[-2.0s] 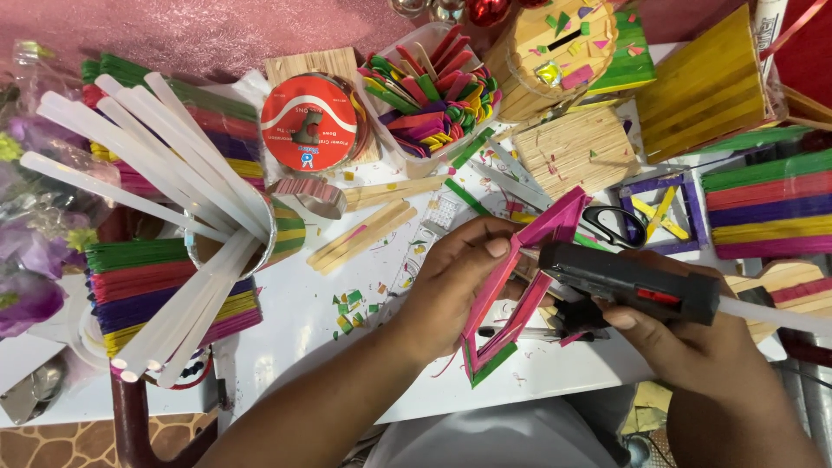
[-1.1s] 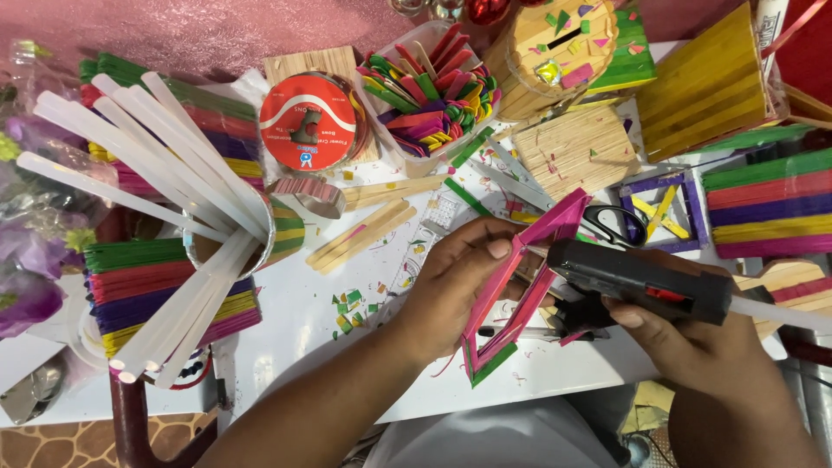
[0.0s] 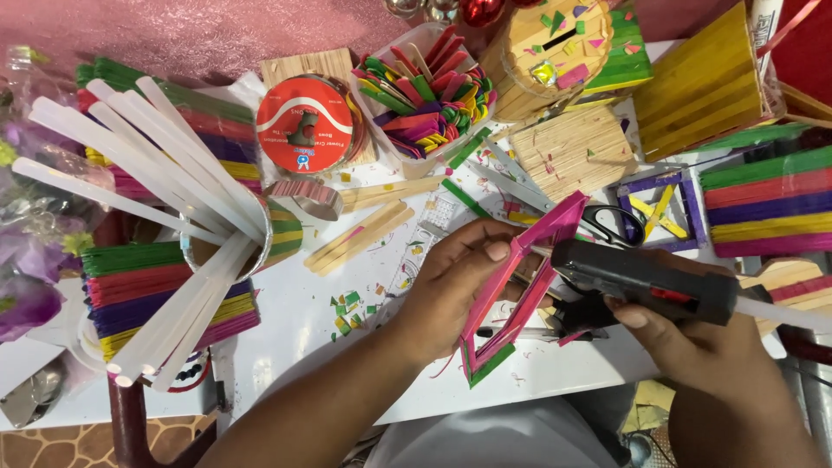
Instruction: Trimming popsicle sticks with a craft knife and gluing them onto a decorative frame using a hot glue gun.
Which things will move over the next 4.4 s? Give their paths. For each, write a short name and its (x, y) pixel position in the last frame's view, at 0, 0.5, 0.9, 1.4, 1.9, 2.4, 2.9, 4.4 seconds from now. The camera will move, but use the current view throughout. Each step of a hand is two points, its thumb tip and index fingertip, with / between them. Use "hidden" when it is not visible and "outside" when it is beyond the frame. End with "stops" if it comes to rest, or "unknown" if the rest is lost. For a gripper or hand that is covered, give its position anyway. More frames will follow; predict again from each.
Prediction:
pink popsicle-stick frame: (519, 289) (517, 288) (519, 289) (517, 285) (512, 282) (510, 280) (514, 283) (464, 249)
black hot glue gun: (643, 281) (647, 273) (631, 283) (676, 278) (675, 278) (670, 283) (686, 278) (788, 181)
left hand: (504, 250)/(522, 242) (503, 250)/(521, 243) (506, 250)/(522, 245) (498, 244)/(516, 242) (489, 237)/(509, 241) (488, 236)/(508, 238) (492, 239)/(510, 240) (421, 212)/(456, 209)
right hand: (624, 305)/(613, 293) (625, 300)/(613, 287) (615, 309)/(607, 302) (654, 305)/(639, 279) (651, 308)/(639, 289) (649, 310)/(632, 299) (662, 304)/(647, 279) (753, 215)/(749, 218)

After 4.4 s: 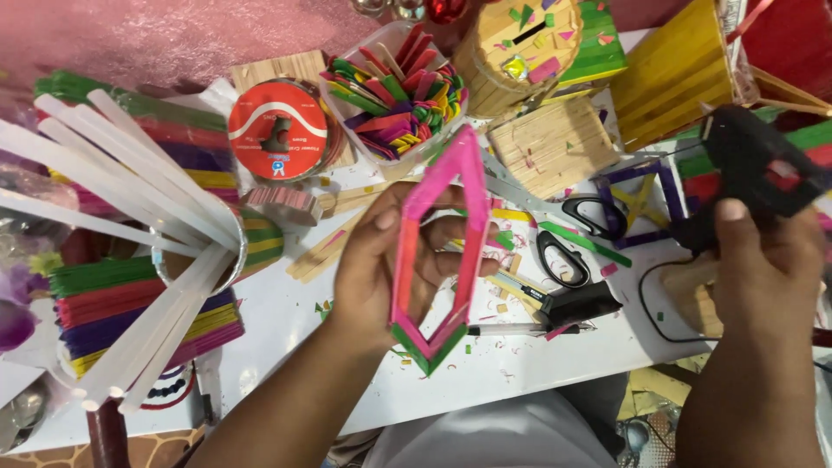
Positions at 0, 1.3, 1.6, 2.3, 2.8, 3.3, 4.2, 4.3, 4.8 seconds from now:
pink popsicle-stick frame: (441, 250) (457, 252) (462, 258) (475, 263) (477, 262) stops
black hot glue gun: (761, 166) (685, 157) stops
long green popsicle stick: (494, 235) hidden (549, 159) (468, 216) (469, 224) (481, 225) stops
left hand: (396, 215)/(430, 210) (412, 228)/(446, 218) (427, 225)/(457, 217) (444, 223)/(484, 193) (447, 229)/(484, 190) (452, 230)/(486, 192) (450, 225)/(483, 197) stops
right hand: (731, 201)/(727, 204) (512, 240)/(523, 239) (588, 219)/(602, 200) (560, 236)/(550, 218) (557, 235)/(550, 220) (553, 230)/(546, 218) stops

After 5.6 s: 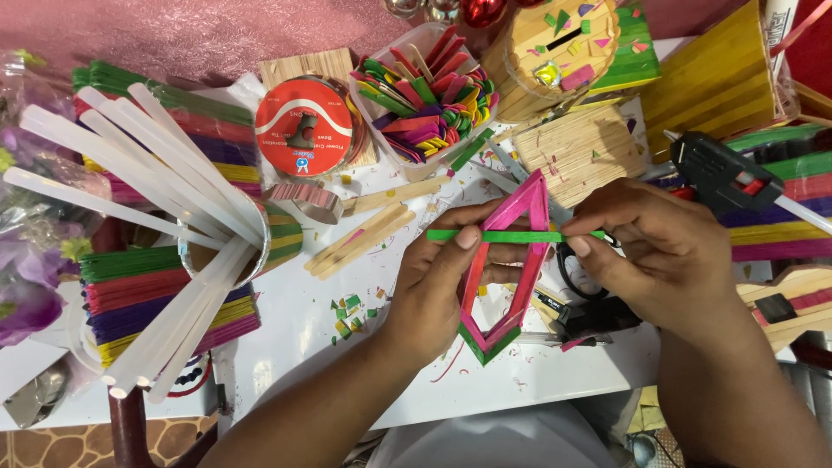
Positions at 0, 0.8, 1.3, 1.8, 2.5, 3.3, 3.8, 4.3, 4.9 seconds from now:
pink popsicle-stick frame: (504, 268) (511, 270) (526, 258) (530, 260) (531, 260) (534, 260) (534, 263) (533, 260) (544, 259)
long green popsicle stick: (512, 237) (519, 241) (531, 240) (533, 235) (533, 235) (533, 231) (534, 237) (533, 232) (541, 230)
left hand: (474, 233)/(507, 209) (489, 242)/(514, 216) (503, 247)/(506, 221) (503, 241)/(506, 221) (505, 241)/(507, 222) (504, 241)/(506, 219) (507, 242)/(508, 226) (510, 241)/(513, 218) (509, 246)/(518, 216)
right hand: (574, 243)/(571, 228) (560, 248)/(563, 215) (568, 236)/(574, 212) (572, 231)/(583, 223) (569, 231)/(582, 225) (577, 219)/(580, 207) (573, 230)/(584, 213) (565, 230)/(575, 205) (579, 222)/(587, 200)

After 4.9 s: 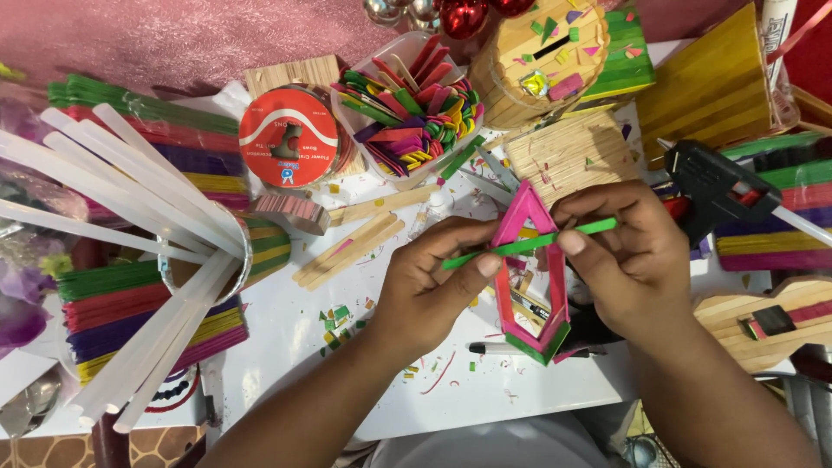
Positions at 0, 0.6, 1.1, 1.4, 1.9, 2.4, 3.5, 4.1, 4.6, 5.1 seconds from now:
pink popsicle-stick frame: (530, 273) (525, 275) (505, 274) (501, 252) (532, 239) (525, 285) (593, 288) (579, 282) (539, 352) (525, 356)
long green popsicle stick: (528, 243) (527, 237) (511, 234) (496, 212) (530, 212) (514, 274) (653, 284) (625, 260) (558, 356) (548, 362)
left hand: (493, 260)/(504, 229) (486, 261)/(486, 234) (466, 248)/(466, 224) (453, 244)/(444, 220) (395, 247)/(406, 226) (429, 251)/(426, 249) (453, 255)/(458, 243) (413, 254)/(454, 265) (532, 412)/(544, 341) (540, 395)/(536, 354)
right hand: (567, 235)/(575, 212) (568, 239)/(577, 209) (724, 194)/(688, 220) (594, 254)/(582, 218) (562, 248)/(563, 242) (559, 275)/(552, 267) (567, 282)/(539, 296) (558, 273)/(525, 286) (531, 323)/(539, 337) (531, 325)/(536, 339)

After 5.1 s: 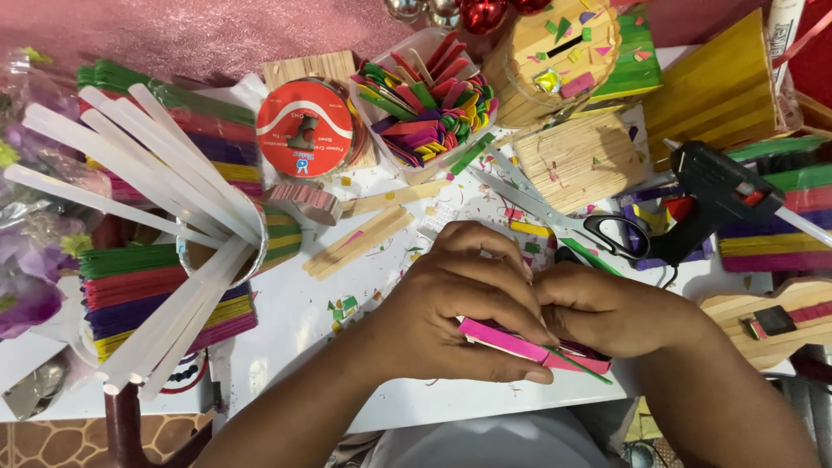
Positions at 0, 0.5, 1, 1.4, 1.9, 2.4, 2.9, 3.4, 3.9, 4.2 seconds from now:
pink popsicle-stick frame: (533, 346) (545, 337) (535, 273) (504, 279) (476, 325) (490, 291) (478, 268) (416, 232) stops
long green popsicle stick: (556, 351) (563, 340) (538, 236) (486, 267) (479, 291) (486, 262) (484, 229) (407, 199) (410, 204) (410, 205)
left hand: (550, 379)/(548, 338) (524, 377)/(530, 242) (467, 252)/(503, 210) (450, 243)/(492, 217) (463, 240)/(514, 229) (463, 225)/(511, 220) (443, 212)/(536, 214) (352, 193)/(455, 216) (355, 191)/(469, 198) (351, 191)/(468, 177)
right hand: (538, 318)/(543, 333) (534, 308)/(522, 323) (559, 246)/(538, 243) (532, 263)/(517, 252) (546, 308)/(559, 270) (545, 269)/(559, 248) (605, 253)/(577, 208) (523, 206)/(505, 196) (490, 178)/(491, 180) (506, 179)/(498, 167)

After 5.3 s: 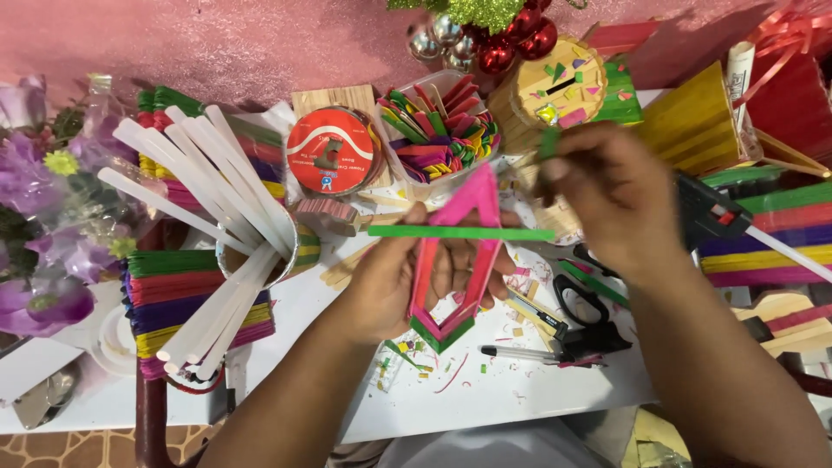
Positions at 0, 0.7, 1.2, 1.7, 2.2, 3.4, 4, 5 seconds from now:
pink popsicle-stick frame: (458, 259) (492, 283) (494, 285) (494, 286) (496, 287) (502, 283) (492, 285) (496, 293)
long green popsicle stick: (460, 233) (492, 249) (494, 252) (495, 252) (495, 252) (499, 249) (495, 253) (505, 261)
short green popsicle stick piece: (547, 153) (508, 231) (508, 240) (505, 243) (505, 243) (510, 245) (499, 247) (536, 231)
left hand: (419, 205)/(510, 220) (471, 226)/(536, 254) (475, 227)/(542, 259) (477, 228)/(541, 262) (476, 229)/(541, 260) (508, 270)/(525, 228) (510, 252)/(521, 245) (522, 261)/(539, 241)
right hand: (548, 172)/(550, 162) (541, 246)/(532, 234) (547, 249)/(530, 237) (547, 253)/(526, 239) (544, 254)/(524, 240) (542, 258)/(532, 238) (541, 262)/(537, 251) (577, 255)/(578, 244)

